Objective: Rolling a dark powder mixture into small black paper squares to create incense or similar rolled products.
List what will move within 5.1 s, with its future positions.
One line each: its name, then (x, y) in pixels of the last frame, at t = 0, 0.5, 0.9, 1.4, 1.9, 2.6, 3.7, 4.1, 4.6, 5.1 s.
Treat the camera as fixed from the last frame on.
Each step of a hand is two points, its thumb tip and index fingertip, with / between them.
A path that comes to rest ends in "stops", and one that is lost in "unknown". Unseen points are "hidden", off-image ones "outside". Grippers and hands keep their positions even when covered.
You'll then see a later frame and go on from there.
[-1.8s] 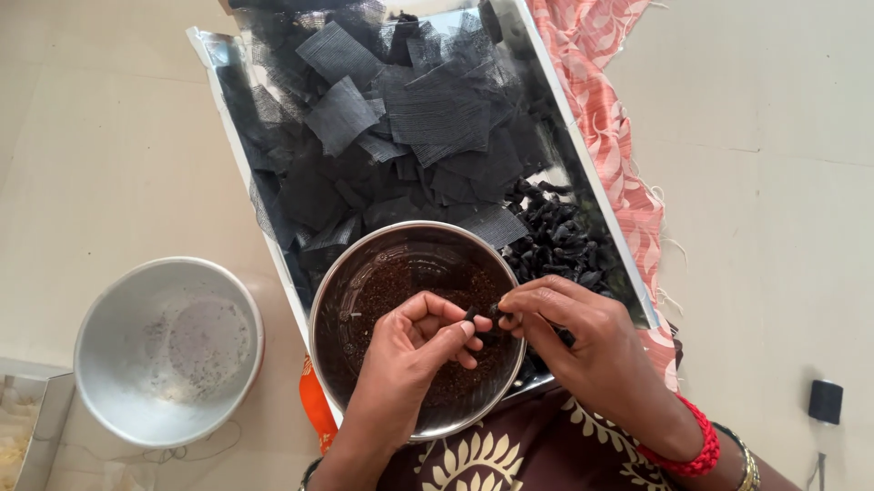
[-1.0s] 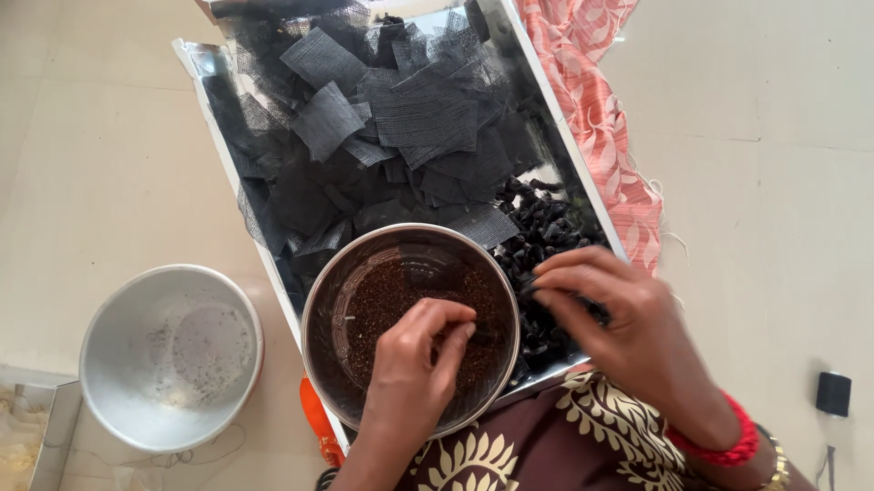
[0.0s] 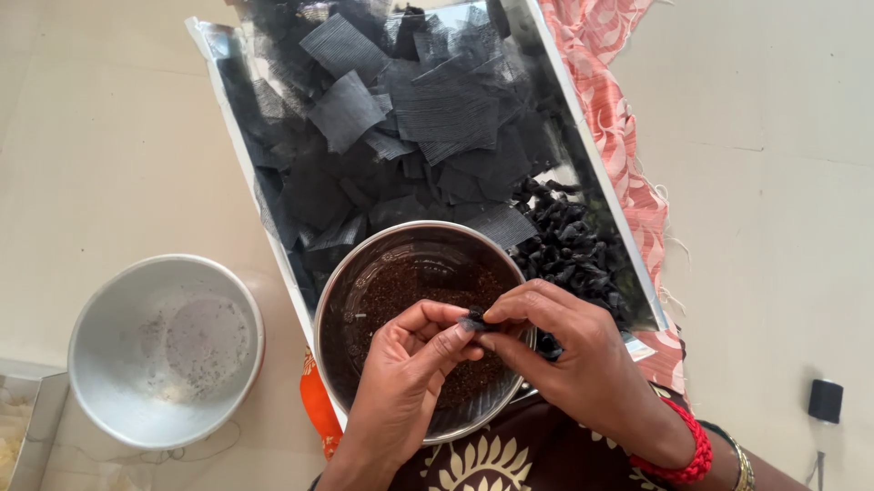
small black fabric bundle: (475, 321) (484, 320) (488, 336) (480, 336) (495, 350) (495, 349) hidden hidden hidden hidden
black fabric square: hidden hidden hidden hidden hidden hidden (437, 285) (456, 311) (444, 331) (459, 333)
left hand: (459, 329)/(465, 318) (469, 324)/(481, 302) (479, 347)/(487, 332) (468, 343)/(473, 332) (490, 362)/(490, 348) (488, 352)/(493, 344) (424, 290)/(427, 294) (443, 330)/(449, 305) (422, 329)/(427, 328) (435, 333)/(455, 316)
right hand: (491, 344)/(494, 315) (498, 334)/(496, 301) (499, 341)/(499, 323) (499, 357)/(483, 323) (502, 339)/(504, 366) (504, 359)/(501, 347) (552, 301)/(551, 267) (485, 322)/(473, 282) (486, 384)/(470, 362) (491, 386)/(480, 368)

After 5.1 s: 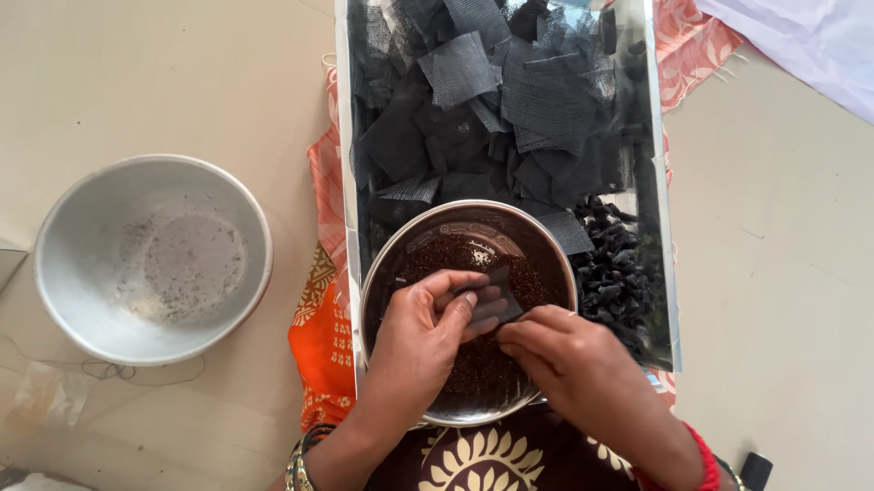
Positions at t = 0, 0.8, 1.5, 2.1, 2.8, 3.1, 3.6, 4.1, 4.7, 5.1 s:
black fabric square: (494, 299) (508, 320) (505, 295) (505, 306) (506, 312) (509, 302) (516, 292) (516, 299) (540, 302) (534, 307)
left hand: (472, 293)/(492, 282) (497, 312)/(516, 306) (479, 289)/(495, 285) (491, 299)/(508, 292) (495, 309)/(509, 315) (493, 297)/(516, 303) (497, 309)/(508, 299) (516, 309)/(515, 286) (526, 315)/(525, 283) (521, 311)/(525, 301)
right hand: (512, 356)/(505, 337) (534, 326)/(526, 305) (546, 320)/(547, 297) (526, 321)/(514, 301) (528, 319)/(523, 308) (536, 309)/(534, 294) (534, 311)/(534, 286) (524, 313)/(527, 288) (550, 309)/(546, 296) (537, 320)/(537, 307)

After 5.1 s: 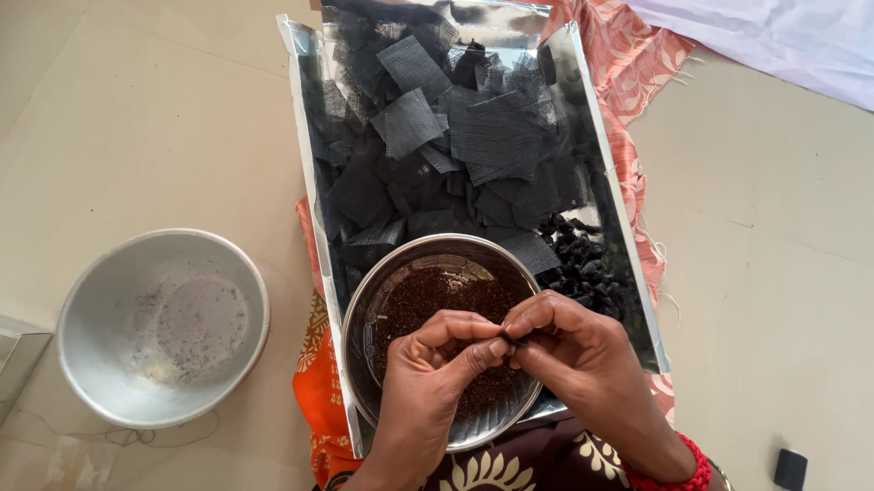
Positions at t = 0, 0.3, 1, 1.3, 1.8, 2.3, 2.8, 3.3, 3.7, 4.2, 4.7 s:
black fabric square: (511, 340) (512, 348) (502, 343) (508, 343) (504, 362) (477, 340) (485, 349) (495, 348) (498, 325) (497, 357) (511, 356)
left hand: (497, 346)/(500, 335) (499, 351)/(505, 343) (497, 347)/(494, 338) (500, 352)/(509, 344) (492, 357)/(494, 346) (472, 341)/(469, 318) (472, 350)/(455, 345) (491, 354)/(477, 352) (481, 347)/(470, 326) (487, 360)/(478, 341) (508, 370)/(498, 355)
right hand: (517, 351)/(514, 340) (516, 357)/(510, 344) (513, 354)/(502, 339) (519, 350)/(518, 344) (520, 381)/(511, 372) (503, 381)/(480, 341) (508, 383)/(494, 329) (506, 337)/(523, 355) (512, 341)/(504, 300) (528, 382)/(501, 336) (522, 350)/(547, 382)

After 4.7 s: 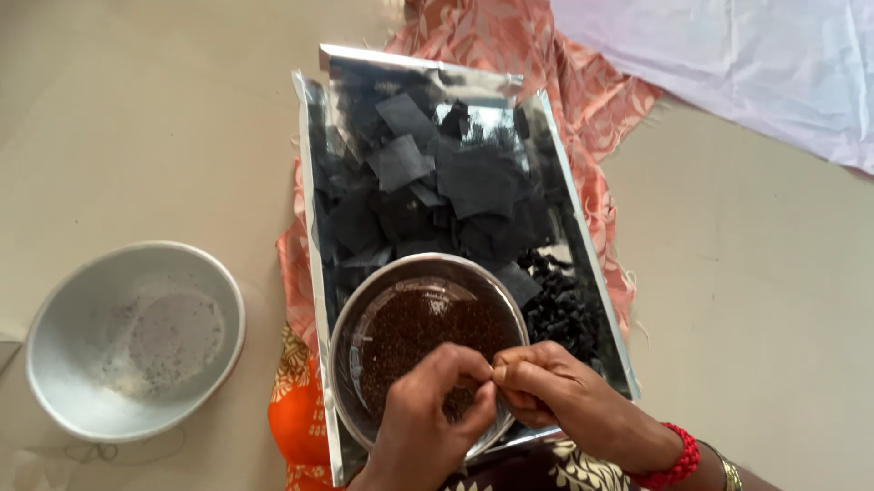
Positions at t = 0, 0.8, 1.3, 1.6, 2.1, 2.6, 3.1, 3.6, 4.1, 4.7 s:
black fabric square: (493, 374) (498, 383) (483, 374) (482, 381) (512, 377) hidden hidden hidden hidden hidden
black fabric square: (516, 284) (516, 284) (516, 284) (516, 284) (516, 284) (505, 277) (469, 325) (448, 343) (465, 365) (480, 367)
left hand: (490, 387)/(481, 372) (493, 391)/(483, 378) (482, 384)/(467, 367) (478, 384)/(462, 363) (497, 390)/(498, 366) (468, 374)/(476, 356) (460, 343)/(477, 324) (430, 331)/(449, 315) (457, 348)/(476, 342) (462, 351)/(485, 346)
right hand: (504, 368)/(526, 399) (515, 409)/(515, 397) (494, 381)/(489, 356) (506, 412)/(490, 365) (525, 387)/(536, 381) (523, 299)/(516, 282) (486, 368)/(475, 339) (481, 398)/(463, 379) (494, 363)/(484, 350) (512, 358)/(500, 335)

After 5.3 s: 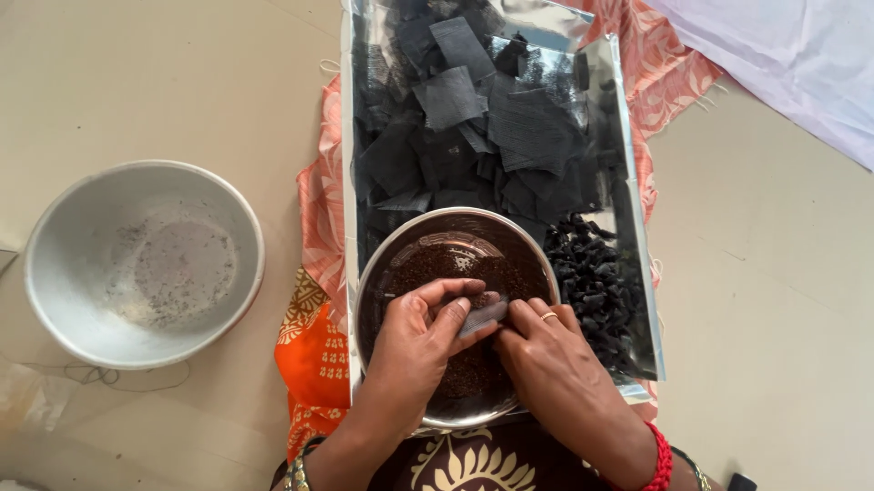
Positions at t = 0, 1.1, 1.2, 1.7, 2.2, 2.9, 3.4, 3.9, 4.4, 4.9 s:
black fabric square: (483, 314) (498, 326) (497, 325) (503, 337) (506, 326) (512, 315) (515, 318) (510, 322) (514, 310) (523, 325)
left hand: (465, 297)/(490, 289) (485, 310)/(507, 306) (482, 307)/(504, 302) (487, 317)/(510, 315) (491, 319)/(497, 316) (516, 345)/(508, 302) (496, 316)/(498, 315) (501, 333)/(501, 320) (506, 331)/(509, 283) (509, 327)/(515, 305)
right hand: (510, 357)/(509, 351) (532, 328)/(530, 310) (527, 349)/(528, 334) (536, 346)/(521, 322) (533, 334)/(536, 327) (539, 326)/(536, 309) (532, 333)/(528, 321) (523, 332)/(517, 314) (525, 327)/(519, 306) (527, 330)/(514, 321)

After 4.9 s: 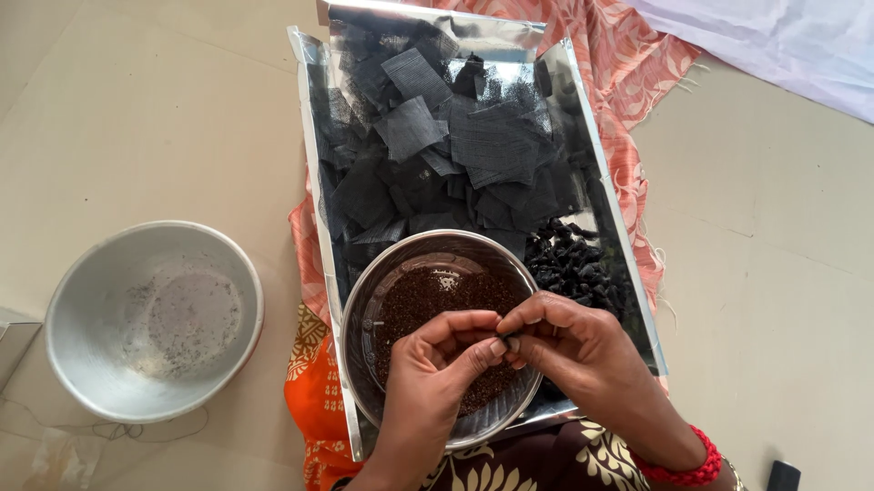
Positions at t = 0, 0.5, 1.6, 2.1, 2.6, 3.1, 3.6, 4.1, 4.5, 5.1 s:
black fabric square: (509, 341) (513, 348) (500, 343) (527, 357) (532, 355) (500, 353) (533, 369) (515, 357) (527, 379) (512, 352)
left hand: (497, 344)/(502, 320) (502, 349)/(505, 340) (496, 348)/(504, 341) (517, 366)/(521, 351) (526, 373)/(528, 358) (495, 356)/(498, 352) (526, 379)/(527, 374) (502, 357)/(499, 354) (520, 386)/(517, 381) (501, 356)/(496, 348)
right hand: (518, 344)/(504, 336) (522, 350)/(509, 342) (524, 367)/(496, 322) (538, 365)/(546, 369) (541, 349)/(570, 383) (533, 396)/(499, 327) (555, 372)/(542, 370) (536, 375)/(512, 320) (547, 396)/(556, 391) (536, 368)/(529, 311)

